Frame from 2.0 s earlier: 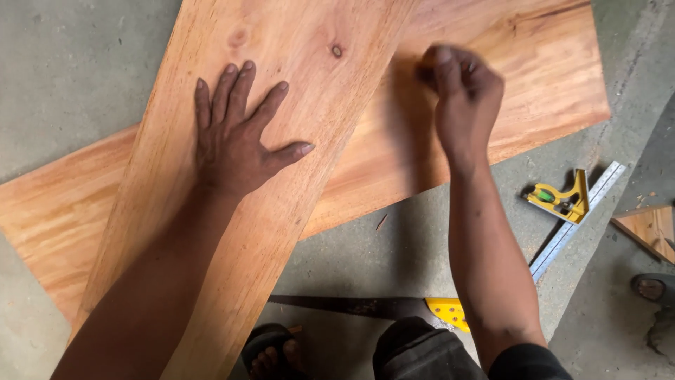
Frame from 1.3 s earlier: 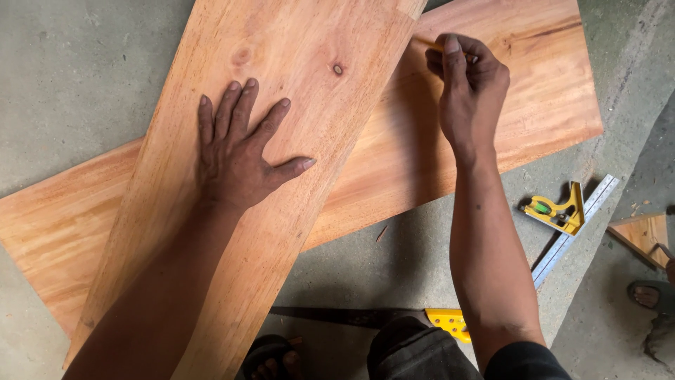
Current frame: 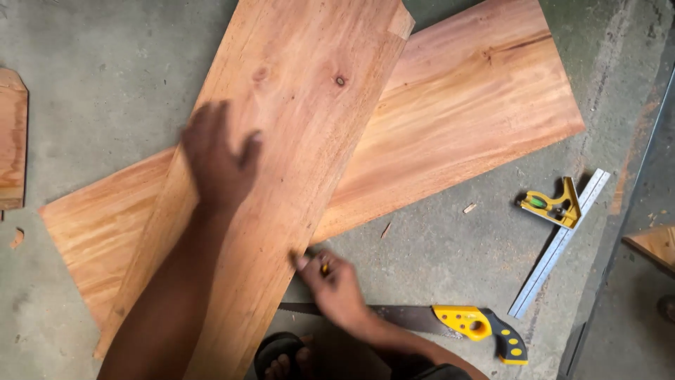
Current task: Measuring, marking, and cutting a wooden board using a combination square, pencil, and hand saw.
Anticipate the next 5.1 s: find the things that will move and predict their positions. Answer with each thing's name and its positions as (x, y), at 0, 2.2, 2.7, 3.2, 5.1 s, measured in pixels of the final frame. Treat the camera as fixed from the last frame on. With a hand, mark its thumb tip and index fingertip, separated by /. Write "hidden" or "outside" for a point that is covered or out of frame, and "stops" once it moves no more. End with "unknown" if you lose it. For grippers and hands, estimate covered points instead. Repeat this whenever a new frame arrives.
wooden board with clipped corners: (264, 179) outside outside outside (1, 136)

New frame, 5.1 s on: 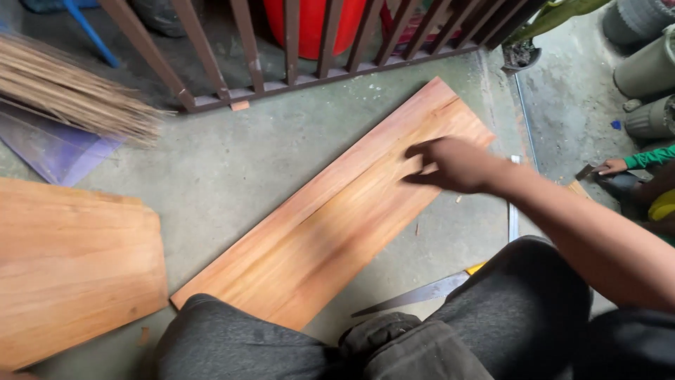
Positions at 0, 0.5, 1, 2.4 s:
yellow pencil: hidden (466, 237) (422, 270) (431, 268)
right hand: (405, 183)/(404, 162) (476, 238)/(466, 234) (437, 248)/(432, 248) (466, 112)/(481, 120)

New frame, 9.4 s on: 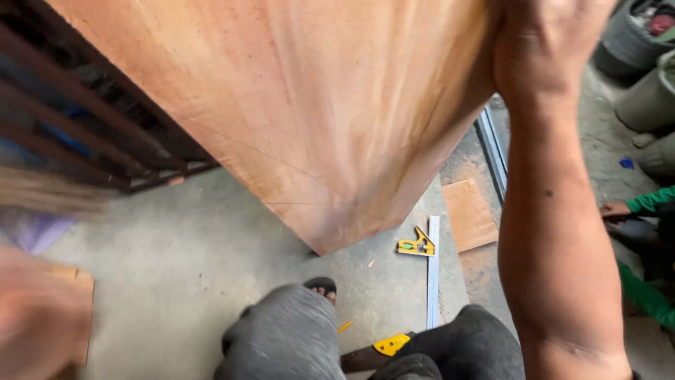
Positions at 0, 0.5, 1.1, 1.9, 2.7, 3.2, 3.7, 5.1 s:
long rectangular wooden board: (311, 95) (304, 93) (449, 127) (408, 177) (385, 178) (386, 170) (392, 172) (472, 194)
yellow combination square with steel ruler: (428, 255) (428, 255) (428, 255) (428, 255) (428, 255) (428, 255) (414, 255) (373, 297)
left hand: (89, 341)/(51, 340) (271, 242)/(269, 233) (310, 138)/(297, 149) (378, 143)/(356, 153) (392, 132)/(369, 141) (394, 130)/(366, 136) (396, 130)/(366, 138) (431, 153)/(406, 160)
right hand: (364, 22)/(420, 16) outside outside/(672, 88) (514, 183)/(498, 200) (496, 190)/(489, 205) (480, 198)/(487, 215) (412, 251)/(420, 259) (544, 214)/(539, 227)

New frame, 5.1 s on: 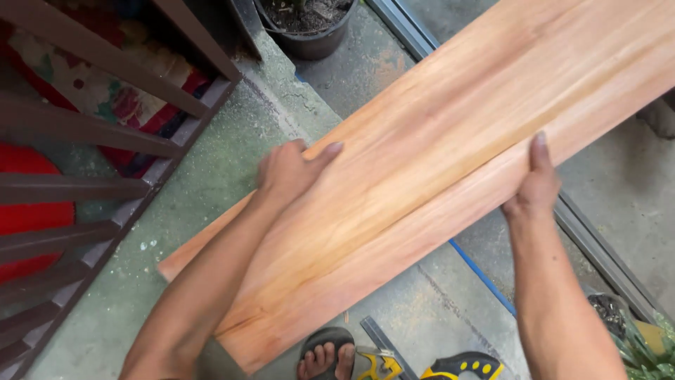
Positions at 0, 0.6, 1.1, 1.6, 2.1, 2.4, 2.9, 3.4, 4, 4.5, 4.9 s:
long rectangular wooden board: (427, 164) (442, 175) (433, 177) (415, 186) (407, 191) (401, 192) (394, 196) (420, 178) (422, 162) (417, 168) (419, 177)
left hand: (338, 148)/(308, 166) (374, 143)/(338, 163) (370, 149)/(330, 162) (371, 150)/(331, 164) (308, 194)/(280, 179) (279, 204)/(249, 207) (282, 204)/(253, 205) (302, 223)/(279, 226) (340, 254)/(308, 245) (342, 248)/(308, 245) (344, 252)/(308, 256)
right hand: (537, 138)/(527, 146) (544, 153)/(539, 152) (535, 153)/(529, 150) (524, 151)/(518, 157) (523, 153)/(515, 157) (522, 171)/(506, 164) (476, 192)/(474, 192) (494, 147)/(498, 154) (486, 124)/(486, 126) (481, 127)/(481, 131) (442, 287)/(449, 294)

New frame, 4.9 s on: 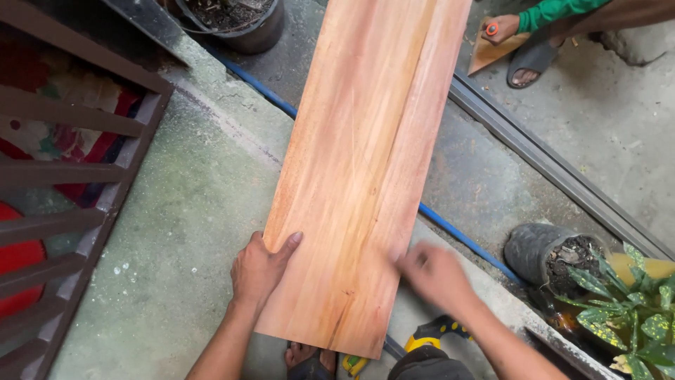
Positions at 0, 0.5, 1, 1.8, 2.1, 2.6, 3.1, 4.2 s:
long rectangular wooden board: (364, 148) (360, 158) (349, 123) (352, 117) (348, 113) (352, 116) (355, 110) (348, 108)
hand saw with yellow and black handle: (424, 342) (424, 342) (424, 342) (424, 342) (424, 342) (424, 342) (424, 342) (441, 352)
left hand: (299, 236)/(271, 246) (293, 237)/(269, 254) (277, 191)/(251, 212) (296, 192)/(260, 165) (294, 195)/(253, 165) (292, 196)/(255, 167) (283, 193)/(266, 175) (291, 202)/(260, 167)
right hand: (400, 251)/(410, 257) (359, 294)/(377, 288) (346, 255)/(361, 248) (341, 237)/(370, 246) (344, 244)/(364, 251) (345, 245)/(370, 254) (461, 244)/(482, 225) (456, 351)/(458, 329)

